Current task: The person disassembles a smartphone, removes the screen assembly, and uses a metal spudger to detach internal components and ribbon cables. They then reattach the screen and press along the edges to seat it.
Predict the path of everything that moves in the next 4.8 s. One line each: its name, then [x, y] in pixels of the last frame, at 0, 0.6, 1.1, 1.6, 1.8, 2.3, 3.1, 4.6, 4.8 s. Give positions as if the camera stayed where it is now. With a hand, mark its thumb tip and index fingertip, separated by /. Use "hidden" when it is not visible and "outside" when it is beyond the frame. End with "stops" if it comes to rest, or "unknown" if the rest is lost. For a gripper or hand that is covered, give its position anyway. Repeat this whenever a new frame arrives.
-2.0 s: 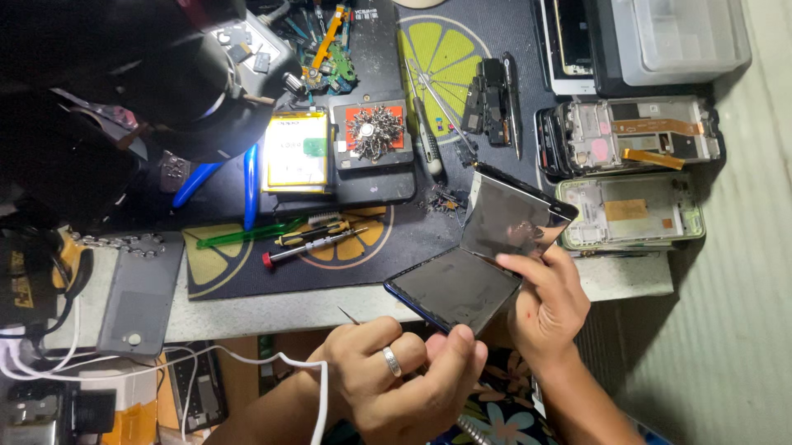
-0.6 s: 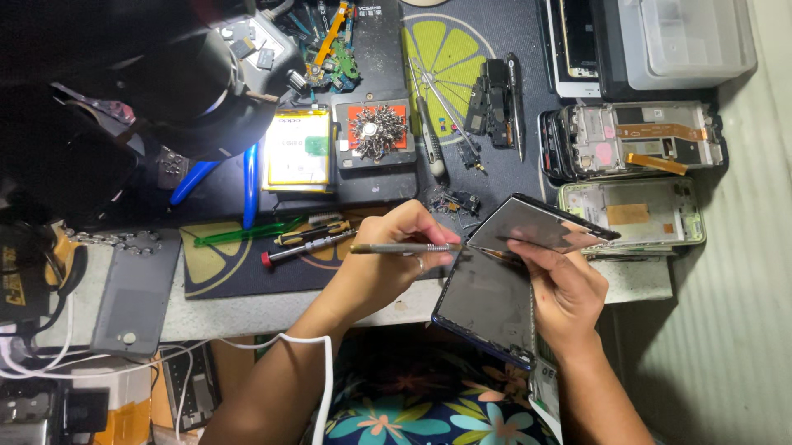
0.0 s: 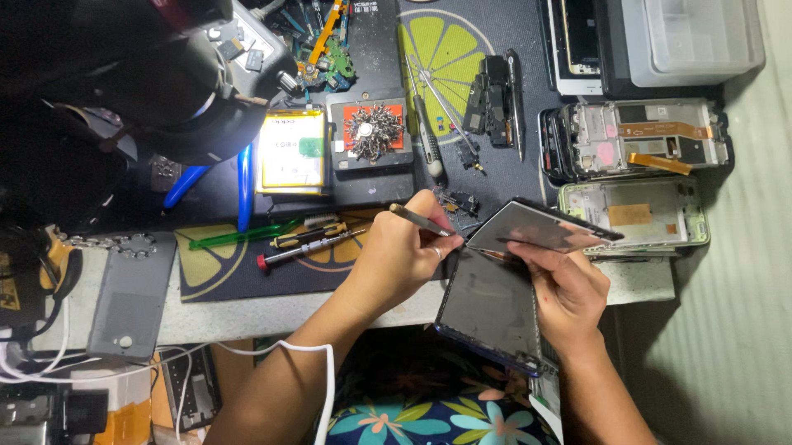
opened blue smartphone with loose screen: [495, 294] [504, 297] [495, 306] [484, 306] [481, 308] [481, 290] [479, 304] [469, 269] [461, 253]
silver craft knife with brass end: [423, 222] [392, 311] [414, 343] [407, 348] [407, 349] [416, 360] [412, 366] [404, 365] [401, 354]
left hand: [456, 240]/[438, 228] [445, 265]/[452, 256] [444, 306]/[459, 285] [429, 306]/[443, 282] [429, 306]/[442, 279] [425, 301]/[430, 275] [431, 306]/[438, 283] [420, 290]/[423, 277] [416, 274]/[417, 264]
right hand: [524, 254]/[518, 244] [522, 270]/[506, 248] [513, 258]/[501, 243] [498, 251]/[485, 240] [510, 272]/[475, 256] [531, 275]/[547, 274] [528, 235]/[531, 227] [508, 281]/[506, 243] [517, 257]/[504, 229]

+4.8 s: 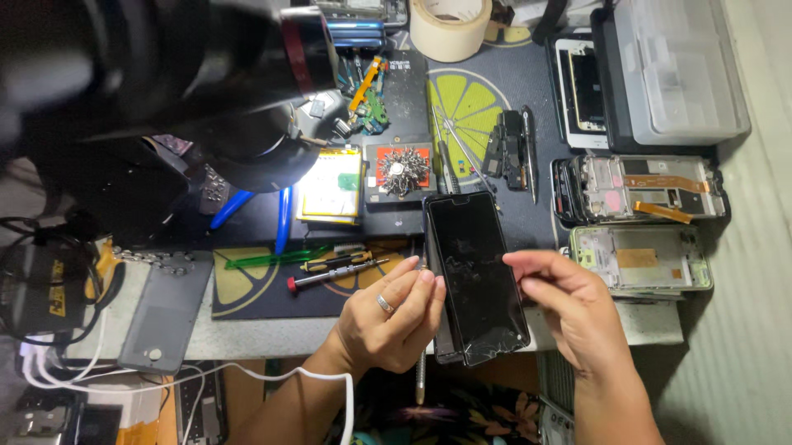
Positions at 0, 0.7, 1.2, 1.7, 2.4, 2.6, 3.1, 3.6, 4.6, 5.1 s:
opened blue smartphone with loose screen: [475, 277] [501, 261] [489, 264] [477, 276] [504, 267] [501, 264] [499, 261] [499, 205] [483, 200] [511, 182]
silver craft knife with brass end: [422, 365] [378, 347] [407, 243] [399, 238] [423, 244] [420, 239] [405, 210] [442, 187] [445, 221] [490, 227]
left hand: [437, 291]/[438, 282] [431, 270]/[427, 254] [442, 231]/[450, 229] [439, 228]/[449, 227] [463, 240]/[475, 237] [463, 230]/[474, 227] [446, 212]/[474, 219] [463, 199]/[469, 208] [495, 251]/[454, 175] [526, 239]/[476, 146]
right hand: [524, 285]/[512, 258] [534, 268]/[543, 232] [520, 276]/[531, 243] [509, 287]/[522, 265] [534, 292]/[554, 273] [527, 283]/[545, 271] [533, 273]/[542, 254] [533, 202]/[526, 182] [516, 230]/[486, 172] [558, 188]/[511, 174]

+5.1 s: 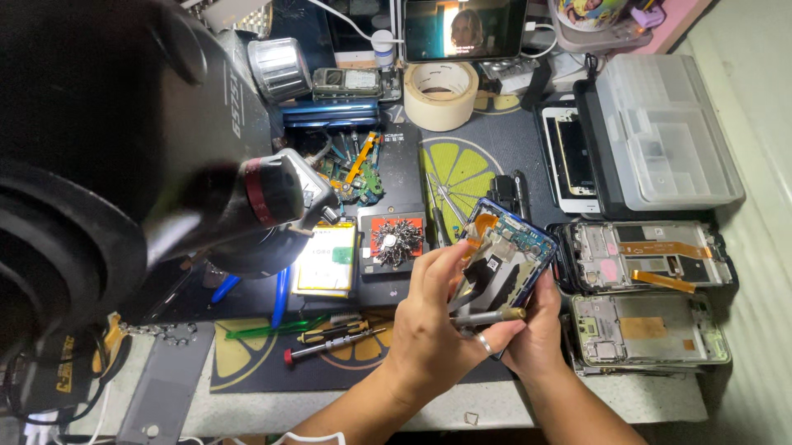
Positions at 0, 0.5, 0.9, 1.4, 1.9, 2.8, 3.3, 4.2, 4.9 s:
opened blue smartphone with loose screen: [502, 266] [506, 268] [501, 286] [470, 310] [469, 319] [479, 319] [505, 288] [471, 317] [474, 309]
silver craft knife with brass end: [480, 319] [491, 331] [468, 333] [403, 274] [386, 271] [394, 259] [439, 329] [418, 306] [467, 333]
left hand: [518, 329]/[462, 242] [518, 333]/[465, 248] [484, 302]/[447, 256] [440, 261]/[426, 255] [428, 264]/[422, 269] [440, 260]/[426, 243] [487, 310]/[462, 273] [430, 278]/[427, 266] [458, 323]/[462, 286]
right hand: [551, 267]/[506, 249] [559, 270]/[511, 249] [554, 258]/[506, 246] [525, 270]/[458, 273] [514, 264]/[466, 268] [510, 254]/[465, 259] [556, 242]/[503, 236] [510, 262]/[454, 271] [517, 260]/[462, 269]

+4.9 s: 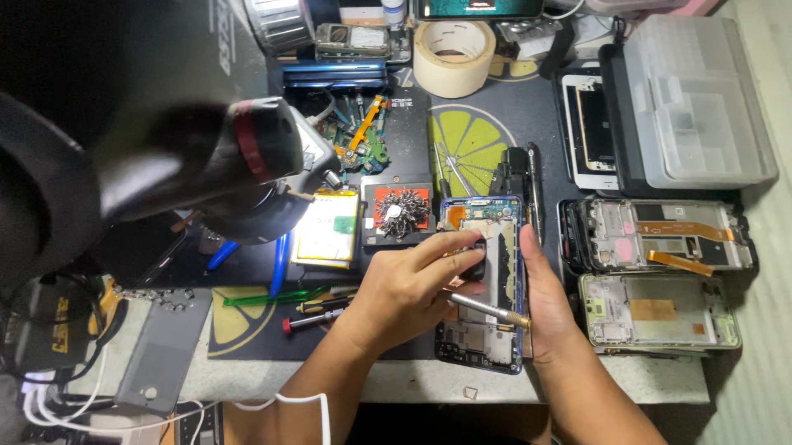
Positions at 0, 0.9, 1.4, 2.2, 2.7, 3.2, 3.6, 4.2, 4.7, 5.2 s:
opened blue smartphone with loose screen: [485, 282] [480, 308] [482, 297] [472, 295] [476, 291] [472, 293] [476, 285] [470, 302] stops
silver craft knife with brass end: [478, 305] [421, 234] [465, 302] [479, 283] [483, 285] [465, 262] [479, 275] [484, 260] [476, 245] [461, 258]
left hand: [468, 295]/[475, 256] [425, 234]/[416, 222] [457, 273]/[465, 258] [464, 263]/[464, 247] [460, 277]/[471, 243] [468, 265]/[465, 238] [473, 267]/[467, 256] [454, 267]/[451, 253] [442, 251]/[436, 242] [459, 266]/[452, 238]
right hand: [534, 233]/[474, 240] [502, 245]/[449, 262] [526, 239]/[475, 251] [498, 268]/[468, 267] [464, 302]/[457, 272] [469, 305]/[461, 268] [457, 300]/[460, 264] [472, 311]/[458, 273] [475, 316]/[456, 278] [481, 311]/[465, 272]

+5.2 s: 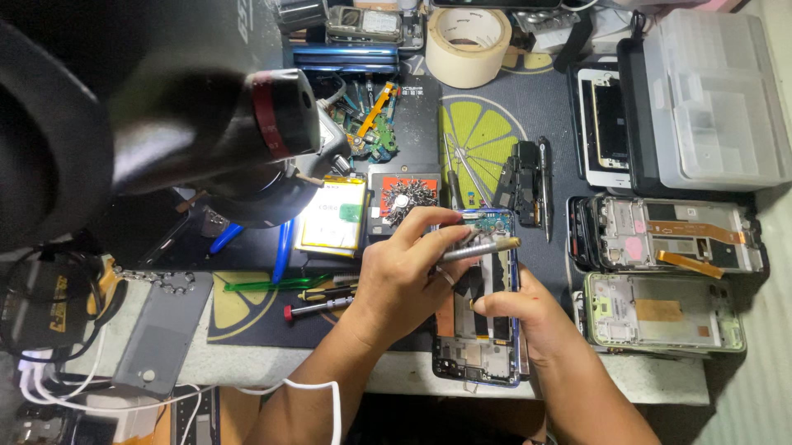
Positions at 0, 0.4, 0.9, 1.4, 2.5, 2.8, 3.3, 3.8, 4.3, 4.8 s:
opened blue smartphone with loose screen: [479, 297] [476, 301] [480, 300] [474, 302] [492, 285] [503, 279] [495, 290] [481, 307] [483, 306] [595, 251]
silver craft knife with brass end: [473, 251] [473, 235] [478, 233] [470, 235] [448, 250] [457, 271] [461, 259] [467, 254] [463, 245] [412, 303]
left hand: [469, 258]/[464, 230] [449, 241]/[448, 232] [449, 240]/[446, 234] [455, 249]/[458, 221] [434, 245]/[439, 226] [447, 272]/[455, 255] [444, 266]/[451, 242] [428, 259]/[445, 232] [450, 260]/[441, 233] [381, 324]/[394, 299]
right hand: [488, 306]/[472, 266] [485, 307]/[476, 274] [487, 305]/[467, 270] [472, 297]/[463, 265] [495, 287]/[468, 256] [510, 275]/[489, 251] [497, 288]/[472, 260] [481, 312]/[469, 268] [490, 300]/[472, 263] [600, 258]/[587, 204]

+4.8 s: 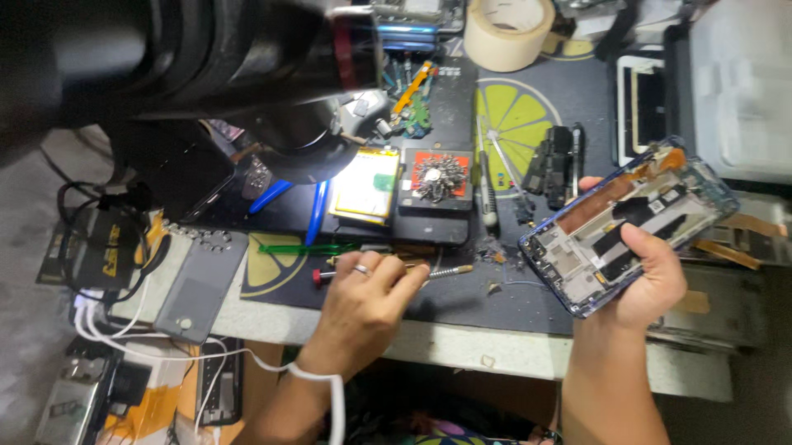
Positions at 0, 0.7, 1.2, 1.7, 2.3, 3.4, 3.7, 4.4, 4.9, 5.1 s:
opened blue smartphone with loose screen: [629, 227] [686, 265] [663, 267] [616, 250] [506, 262] [496, 269] stops
thin metal spudger: [505, 161] hidden hidden hidden [398, 285] [459, 277] [459, 279] [445, 283] [454, 282] [453, 278]
left hand: [408, 288]/[423, 265] [532, 176]/[523, 174] [550, 170]/[535, 171] [476, 273]/[477, 245] [444, 262]/[431, 254] [475, 271]/[465, 266] [477, 266]/[462, 268] [471, 268]/[475, 250] [476, 262]/[489, 236] [475, 261]/[485, 235]
right hand: [634, 234]/[623, 181] [706, 288]/[703, 207] [686, 281]/[651, 213] [635, 261]/[602, 199] [517, 265]/[478, 237] [500, 271]/[483, 244] [498, 276]/[480, 247] [502, 273]/[482, 238] stops

